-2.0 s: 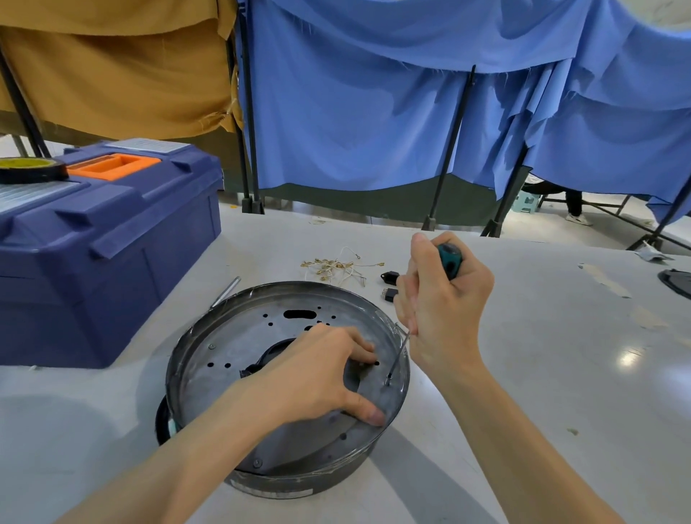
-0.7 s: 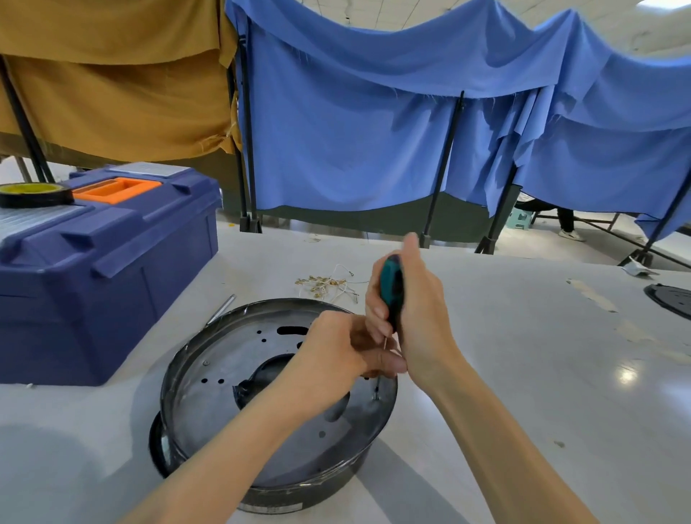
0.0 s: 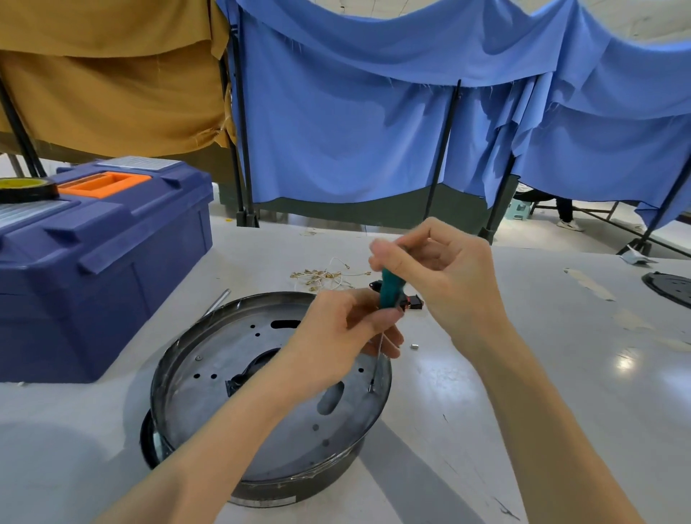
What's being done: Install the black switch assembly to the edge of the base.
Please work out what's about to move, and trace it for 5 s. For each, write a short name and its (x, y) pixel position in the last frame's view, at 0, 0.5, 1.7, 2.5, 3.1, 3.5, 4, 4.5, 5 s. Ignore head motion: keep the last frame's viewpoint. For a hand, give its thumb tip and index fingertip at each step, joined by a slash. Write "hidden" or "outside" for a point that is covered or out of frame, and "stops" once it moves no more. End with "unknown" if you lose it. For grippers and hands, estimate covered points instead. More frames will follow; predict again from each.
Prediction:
teal-handled screwdriver: (385, 311) (393, 316) (381, 313) (382, 314) (389, 316) (386, 314) (393, 323) (391, 318) (388, 316)
left hand: (390, 311)/(402, 316) (389, 321)/(405, 314) (390, 318)/(392, 298) (397, 322)/(393, 294) (396, 320)/(392, 294) (396, 320)/(393, 290) (382, 316)/(389, 289) (392, 321)/(395, 304) (396, 324)/(400, 303)
right hand: (377, 248)/(384, 246) (369, 266)/(365, 248) (373, 266)/(371, 246) (363, 272)/(369, 263) (368, 263)/(370, 255) (369, 263)/(369, 256) (373, 269)/(385, 263) (381, 267)/(372, 256) (367, 274)/(383, 262)

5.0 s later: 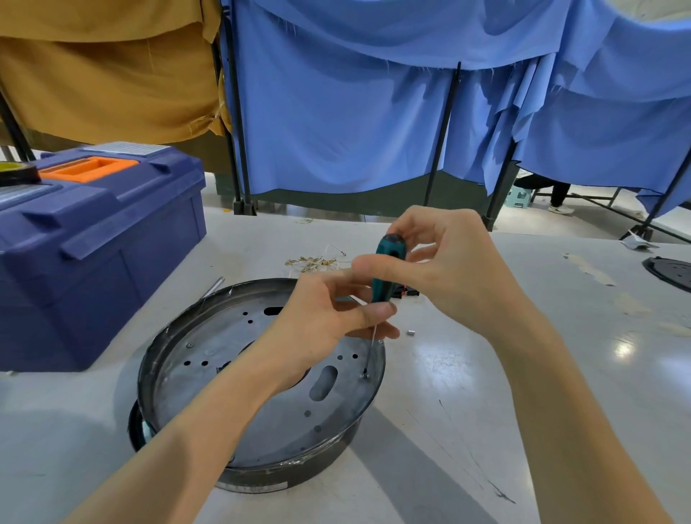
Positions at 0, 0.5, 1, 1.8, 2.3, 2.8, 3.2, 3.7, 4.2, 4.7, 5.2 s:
left hand: (388, 307)/(393, 286) (388, 307)/(391, 285) (380, 309)/(384, 286) (388, 309)/(388, 289) (380, 310)/(383, 289) (389, 309)/(389, 288) (391, 310)/(386, 292) (373, 300)/(379, 282) (375, 304)/(381, 280) (400, 328)/(392, 287) (383, 307)/(382, 277)
right hand: (356, 255)/(375, 244) (369, 247)/(368, 237) (351, 251)/(357, 229) (357, 247)/(367, 245) (358, 241)/(368, 235) (354, 247)/(368, 239) (352, 248)/(372, 255) (367, 247)/(369, 232) (356, 251)/(363, 228) (345, 249)/(336, 254) (368, 253)/(366, 239)

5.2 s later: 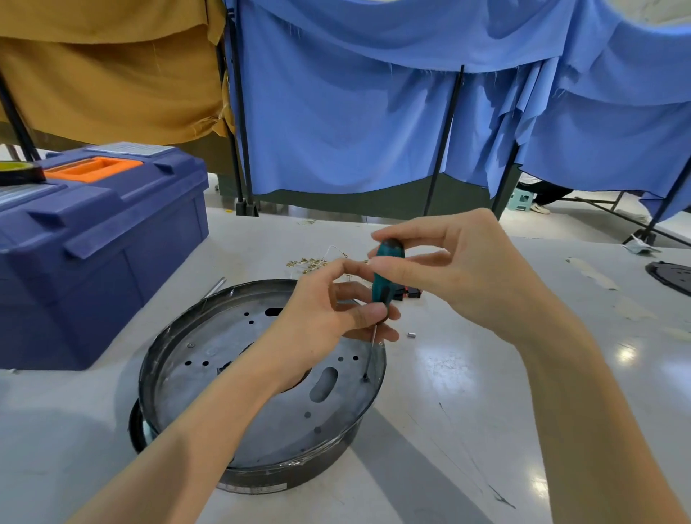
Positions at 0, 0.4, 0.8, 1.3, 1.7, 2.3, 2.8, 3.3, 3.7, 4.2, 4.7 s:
left hand: (384, 309)/(383, 279) (382, 311)/(393, 298) (371, 313)/(390, 295) (392, 314)/(390, 291) (385, 315)/(388, 294) (390, 310)/(393, 300) (394, 314)/(398, 304) (391, 325)/(412, 303) (385, 323)/(397, 312) (380, 318)/(391, 319) (386, 324)/(398, 314)
right hand: (370, 255)/(368, 241) (367, 259)/(367, 247) (362, 255)/(365, 242) (363, 255)/(379, 246) (358, 255)/(369, 246) (360, 249)/(384, 251) (364, 259)/(380, 250) (359, 195)/(351, 267) (381, 198)/(387, 258) (347, 189)/(367, 267) (373, 196)/(378, 264)

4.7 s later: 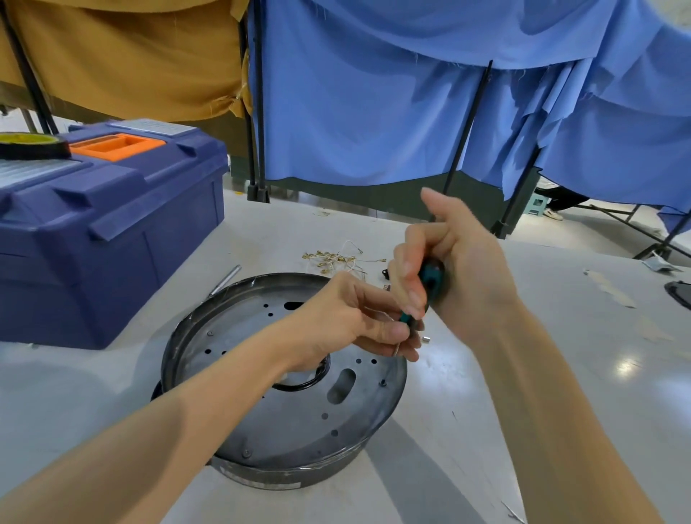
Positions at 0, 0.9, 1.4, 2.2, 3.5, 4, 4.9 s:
teal-handled screwdriver: (410, 316) (402, 308) (405, 309) (409, 310) (413, 322) (407, 323) (430, 306)
small metal screw: (383, 384) (384, 384) (385, 384) (385, 385) (389, 392) stops
left hand: (411, 332)/(425, 324) (406, 323)/(423, 321) (414, 315)/(422, 327) (409, 324)/(425, 312) (412, 340)/(431, 338) (406, 340)/(429, 335) (395, 327)/(403, 318)
right hand: (412, 201)/(414, 274) (383, 207)/(406, 259) (389, 192)/(407, 264) (412, 216)/(413, 262) (428, 211)/(409, 276) (436, 208)/(398, 277) (478, 190)/(440, 256)

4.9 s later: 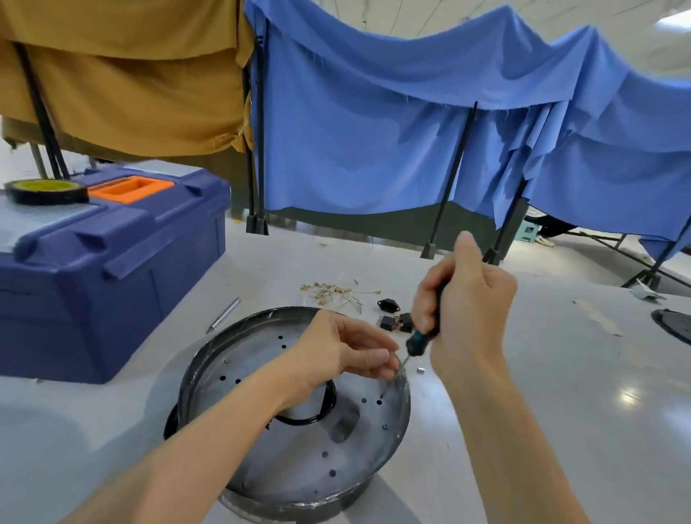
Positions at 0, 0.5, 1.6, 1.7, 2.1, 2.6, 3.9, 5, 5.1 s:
round black base with perforated metal plate: (294, 413) (296, 396) (289, 416) stops
teal-handled screwdriver: (419, 339) (427, 384) (480, 404) (473, 396) (441, 358) (450, 374) (447, 380) (497, 405) (496, 403)
small metal screw: (385, 427) (385, 425) (380, 478) hidden hidden hidden hidden hidden hidden
small metal screw: hidden hidden (389, 359) (392, 349) (376, 319) (350, 353) (343, 373) (354, 368) hidden
left hand: (388, 358)/(396, 350) (328, 310)/(343, 296) (315, 313)/(315, 314) (317, 315)/(319, 316) (381, 321)/(378, 322) (351, 341)/(351, 348) (350, 366)/(361, 353) (341, 332)/(331, 338) (341, 337)/(334, 346)
right hand: (459, 234)/(427, 294) (385, 349)/(390, 360) (397, 355)/(398, 352) (397, 348)/(402, 352) (374, 315)/(382, 321) (372, 351)/(372, 349) (375, 353)/(379, 355) (431, 370)/(424, 367) (429, 366)/(424, 366)

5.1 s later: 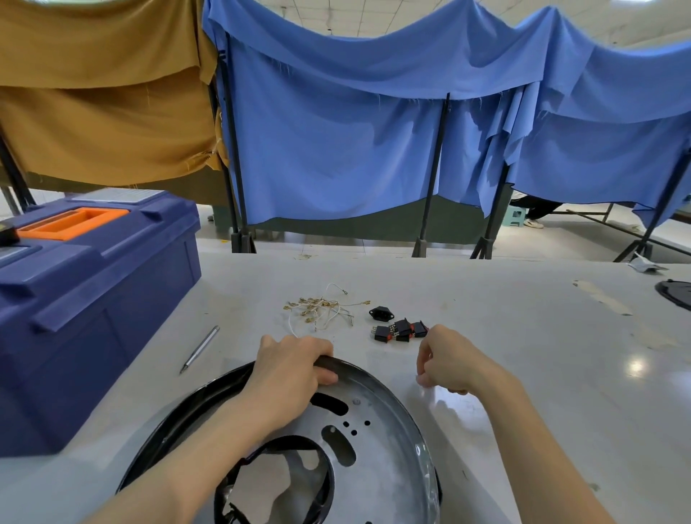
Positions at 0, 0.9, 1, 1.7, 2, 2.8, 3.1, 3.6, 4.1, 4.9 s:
round black base with perforated metal plate: (279, 470) (274, 509) (277, 505) (313, 465) (312, 464) (292, 380) (322, 385) (316, 388) stops
teal-handled screwdriver: (511, 413) (499, 389) (504, 396) (516, 410) (523, 407) (482, 387) (466, 382) (441, 377) hidden hidden
small silver nut: (419, 379) (423, 360) (427, 366) (434, 379) (442, 370) (410, 329) (406, 297) (375, 281) (369, 276) (368, 271)
left hand: (330, 361)/(322, 374) (517, 522)/(392, 497) outside/(404, 489) outside/(405, 505) (408, 494)/(424, 495) (358, 280)/(342, 277) (322, 268)/(331, 276) (302, 270)/(313, 279) (310, 272)/(315, 281) (315, 274)/(317, 285)
right hand: (432, 378)/(426, 379) (430, 366)/(430, 360) (432, 371)/(433, 366) (444, 375)/(438, 379) (452, 369)/(446, 373) (413, 319)/(421, 319) (405, 300)/(410, 297) (376, 283)/(381, 285) (365, 278)/(366, 274) (365, 271)/(365, 271)

